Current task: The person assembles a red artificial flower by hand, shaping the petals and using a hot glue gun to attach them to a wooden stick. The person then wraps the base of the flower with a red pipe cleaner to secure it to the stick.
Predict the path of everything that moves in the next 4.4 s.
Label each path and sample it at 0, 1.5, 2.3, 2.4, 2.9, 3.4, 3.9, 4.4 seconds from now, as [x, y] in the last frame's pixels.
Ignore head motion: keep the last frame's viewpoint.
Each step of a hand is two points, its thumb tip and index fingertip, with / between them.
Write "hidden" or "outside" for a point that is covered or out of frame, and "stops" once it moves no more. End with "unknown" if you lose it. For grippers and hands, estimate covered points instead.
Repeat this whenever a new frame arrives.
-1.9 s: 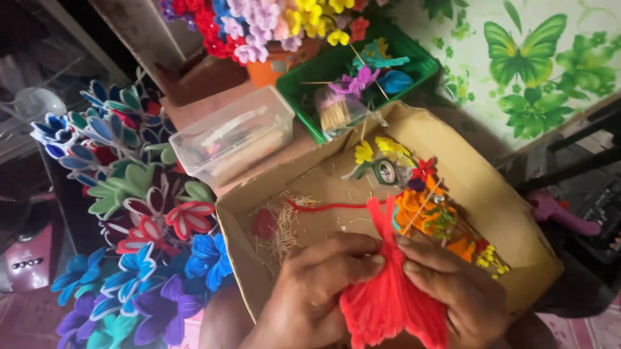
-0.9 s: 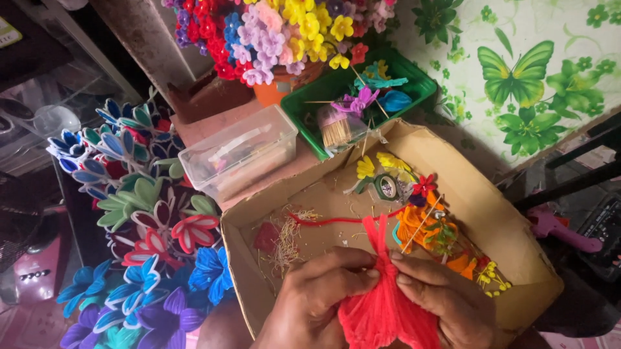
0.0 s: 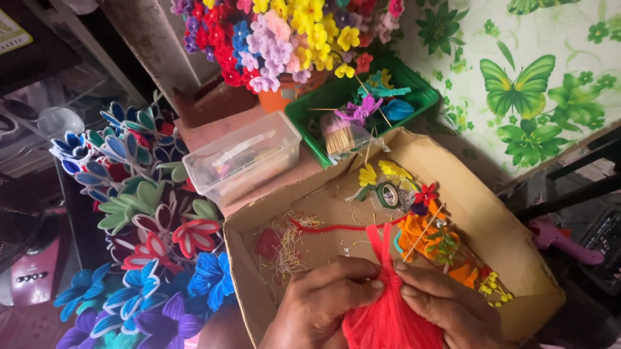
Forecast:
red pipe-cleaner flower: [390, 310] [391, 311] [391, 306] [392, 306] [392, 308] [393, 308] [393, 307] [378, 287]
left hand: [370, 324]/[381, 295] [368, 325]/[380, 296] [378, 304]/[382, 287] [381, 315]/[382, 288] [375, 323]/[381, 291] [383, 314]/[382, 290] [373, 321]/[384, 290] [348, 282]/[358, 277]
right hand: [420, 315]/[406, 292] [414, 311]/[406, 290] [408, 298]/[402, 282] [408, 307]/[405, 284] [411, 309]/[405, 289] [403, 297]/[404, 288] [412, 304]/[405, 286] [460, 300]/[455, 262]

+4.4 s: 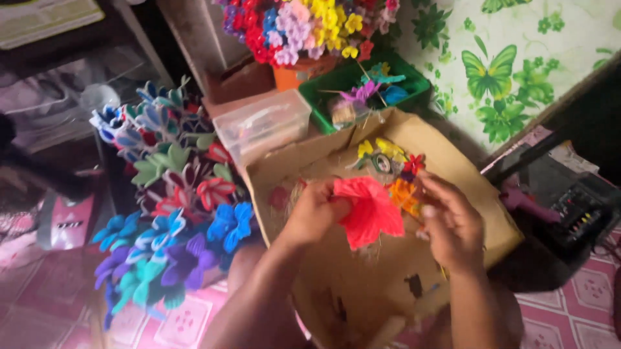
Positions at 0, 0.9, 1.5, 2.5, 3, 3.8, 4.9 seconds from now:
red pipe-cleaner flower: [368, 208] [355, 312] [372, 340] outside outside outside outside
left hand: [345, 206]/[352, 200] outside outside outside outside/[347, 316] outside outside
right hand: [427, 207]/[425, 180] outside/[351, 345] outside outside/[380, 317] outside/[388, 328] outside/[397, 341] outside/[400, 344]

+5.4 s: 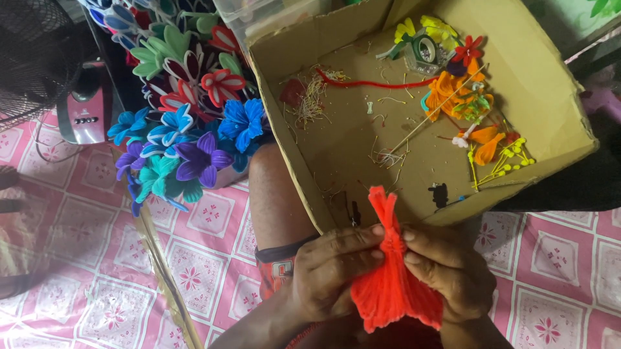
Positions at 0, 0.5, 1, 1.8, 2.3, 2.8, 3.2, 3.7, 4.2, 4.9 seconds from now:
red pipe-cleaner flower: [394, 276] [402, 272] [412, 282] [396, 241] [379, 161] [426, 299] [408, 262] [373, 208] [371, 204] [386, 247]
left hand: [371, 282]/[378, 258] [379, 277]/[389, 254] [387, 297]/[405, 265] [382, 240]/[389, 213] [368, 153]/[376, 147] [396, 321]/[419, 278] [386, 281]/[402, 241] [362, 211]/[367, 198] [363, 204]/[367, 192] [365, 254]/[370, 228]
right hand: [408, 263]/[412, 259] [416, 261]/[415, 252] [424, 277]/[430, 255] [415, 239]/[415, 217] [396, 152]/[397, 146] [435, 279]/[440, 269] [423, 257]/[423, 239] [381, 207]/[383, 196] [382, 204]/[381, 193] [404, 241]/[407, 227]

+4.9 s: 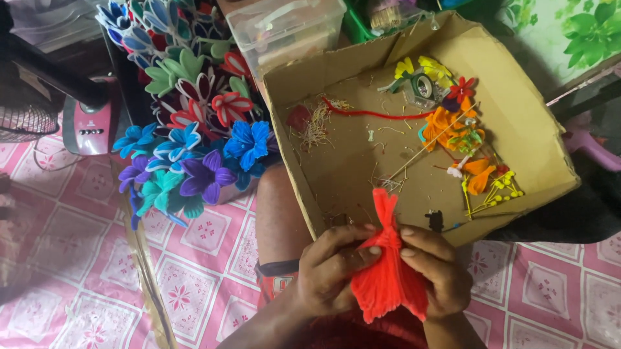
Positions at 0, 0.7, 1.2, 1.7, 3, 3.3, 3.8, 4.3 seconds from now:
red pipe-cleaner flower: [390, 269] [383, 270] [398, 268] [347, 281] [365, 263] [358, 292] [358, 286] [389, 150]
left hand: [371, 276]/[377, 251] [364, 265]/[370, 224] [296, 270]/[291, 242] [348, 318]/[301, 216] [378, 305]/[385, 307] [371, 325]/[373, 331] [382, 330]/[392, 322] [402, 178]/[402, 190]
right hand: [406, 265]/[409, 252] [396, 259]/[394, 220] [381, 319]/[374, 293] unknown

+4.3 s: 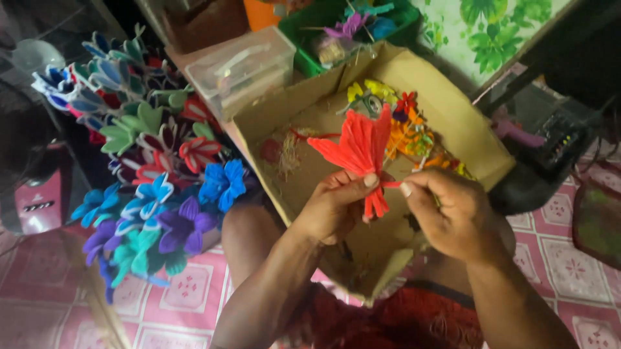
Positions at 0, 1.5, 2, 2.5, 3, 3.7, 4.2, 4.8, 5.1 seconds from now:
red pipe-cleaner flower: [361, 155] [370, 125] [365, 144] [374, 168] [373, 164] [365, 146] [363, 148] [358, 151] [335, 161]
left hand: [378, 177]/[380, 187] [351, 146]/[344, 118] [346, 148]/[347, 143] [354, 161]/[355, 160] [356, 160]/[353, 159] [344, 145]/[342, 149] [339, 143]/[340, 148] [343, 149]/[341, 142] [310, 137]/[297, 123]
right hand: [410, 188]/[402, 191] [395, 144]/[390, 139] [390, 174]/[379, 162] [394, 197]/[384, 193] [375, 177]/[379, 184] [377, 177]/[369, 168] [375, 184]/[373, 161] [368, 151]/[366, 152] [354, 151]/[351, 156]

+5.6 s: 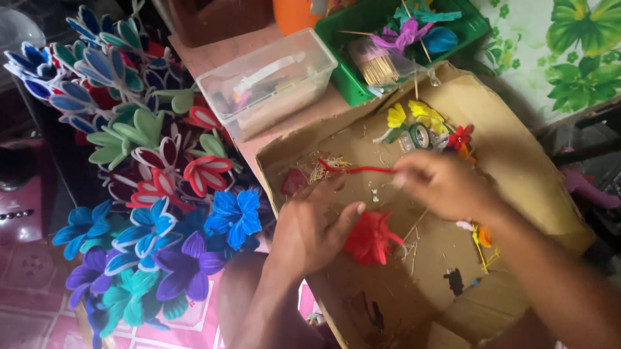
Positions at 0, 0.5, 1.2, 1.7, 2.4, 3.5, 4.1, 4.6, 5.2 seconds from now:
plain wooden stick: hidden hidden hidden hidden hidden [414, 229] [400, 218] [399, 168] [370, 183]
pink hot glue gun: [588, 190] [588, 190] [588, 190] [588, 190] [588, 190] [588, 190] [598, 176] outside outside
left hand: [359, 209]/[343, 180] [352, 180]/[343, 165] [360, 186]/[351, 165] [365, 187]/[355, 165] [404, 230]/[402, 198] [429, 247]/[425, 239] [418, 204]/[427, 195] [394, 191]/[406, 178] [442, 191]/[434, 179]
right hand: [406, 174]/[398, 164] [435, 45]/[427, 47] [429, 41]/[435, 44] [419, 42]/[417, 39] [488, 201]/[480, 188] [603, 215]/[612, 179] [602, 201]/[610, 184] outside outside

